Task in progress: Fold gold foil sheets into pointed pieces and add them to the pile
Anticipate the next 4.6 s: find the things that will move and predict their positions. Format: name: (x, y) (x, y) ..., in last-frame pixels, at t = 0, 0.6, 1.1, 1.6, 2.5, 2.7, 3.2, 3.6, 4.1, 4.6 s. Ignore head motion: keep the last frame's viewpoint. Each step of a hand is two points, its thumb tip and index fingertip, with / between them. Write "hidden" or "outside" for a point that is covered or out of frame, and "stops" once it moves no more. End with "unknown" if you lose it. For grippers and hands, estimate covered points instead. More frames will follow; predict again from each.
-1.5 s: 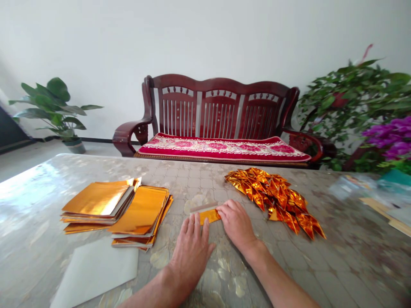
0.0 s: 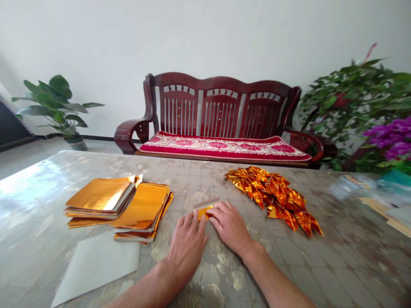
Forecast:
left hand: (204, 232)/(204, 216) (195, 223)/(203, 215) (195, 219)/(206, 213) (196, 217)/(205, 213) (202, 215)/(203, 220) (196, 211)/(201, 211) stops
right hand: (211, 217)/(207, 214) (219, 213)/(218, 213) (216, 218)/(215, 215) (213, 213)/(215, 219) (210, 218)/(211, 222) (210, 216)/(211, 220) (209, 216)/(211, 219) (209, 213)/(211, 216) stops

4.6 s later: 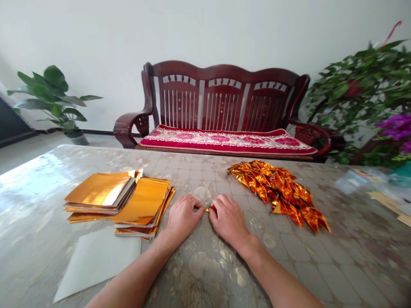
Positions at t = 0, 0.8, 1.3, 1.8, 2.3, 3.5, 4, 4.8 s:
folded gold foil sheet: (208, 210) (208, 210) (209, 209) (212, 209) (212, 209) (212, 209) (213, 210) (218, 208)
left hand: (201, 207)/(201, 211) (204, 209)/(201, 210) (202, 208)/(201, 210) (204, 208)/(201, 211) (204, 207)/(201, 210) (202, 207)/(201, 211) (202, 208)/(201, 211) (213, 220)/(223, 216)
right hand: (214, 208)/(214, 210) (214, 207)/(214, 211) (215, 207)/(214, 211) (217, 208)/(221, 214) (221, 207)/(223, 214) (220, 205)/(221, 209) stops

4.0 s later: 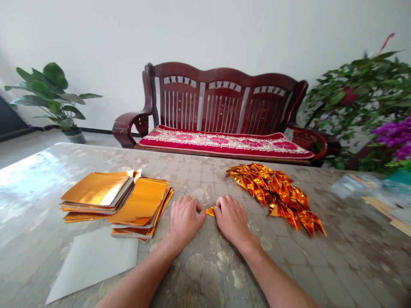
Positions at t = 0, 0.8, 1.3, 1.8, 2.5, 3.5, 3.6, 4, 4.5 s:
folded gold foil sheet: (211, 211) (216, 210) (219, 210) (219, 210) (221, 215) (223, 216) (223, 215) stops
left hand: (200, 209)/(199, 213) (211, 222)/(221, 218) (210, 225)/(221, 218) (209, 231)/(215, 226) (214, 237)/(217, 233) (222, 243)/(222, 243) (221, 242)/(223, 241) (223, 241)/(224, 239) (222, 241)/(225, 234)
right hand: (218, 206)/(218, 207) (217, 206)/(218, 208) (221, 211)/(219, 210) (234, 204)/(235, 208) (229, 205)/(230, 201) (228, 213)/(227, 205) (228, 215)/(228, 206) (228, 211)/(229, 213) (227, 209)/(226, 209)

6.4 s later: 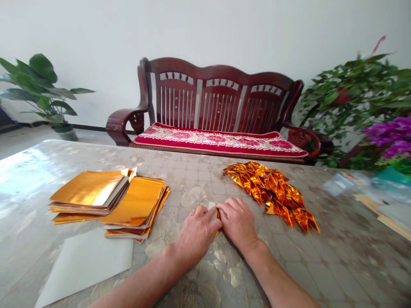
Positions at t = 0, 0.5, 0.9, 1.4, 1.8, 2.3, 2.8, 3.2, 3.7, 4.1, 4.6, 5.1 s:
right hand: (222, 207)/(218, 209) (222, 207)/(218, 210) (223, 209)/(217, 210) (226, 211)/(217, 210) (226, 213)/(216, 210) (225, 214)/(215, 210) (223, 213)/(216, 214) (224, 213)/(215, 214) (223, 212)/(215, 215) (225, 212)/(214, 211) (223, 211)/(212, 208) (223, 209)/(211, 203)

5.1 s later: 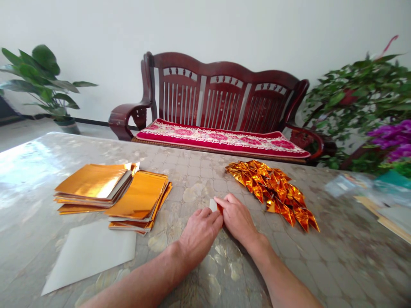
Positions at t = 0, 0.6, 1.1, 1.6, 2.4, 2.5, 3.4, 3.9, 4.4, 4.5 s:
left hand: (218, 228)/(219, 226) (218, 227)/(222, 223) (219, 223)/(220, 217) (198, 206)/(212, 197) (205, 208)/(215, 202) (207, 211)/(218, 204) (199, 208)/(217, 204) (205, 205)/(216, 204) (210, 206)/(209, 210) (209, 207)/(208, 211)
right hand: (225, 206)/(213, 199) (223, 207)/(221, 196) (226, 208)/(225, 204) (223, 209)/(217, 207) (222, 206)/(216, 210) (221, 206)/(216, 209) (220, 217)/(216, 211) (224, 212)/(218, 212) (219, 215)/(214, 209) (220, 211)/(214, 211)

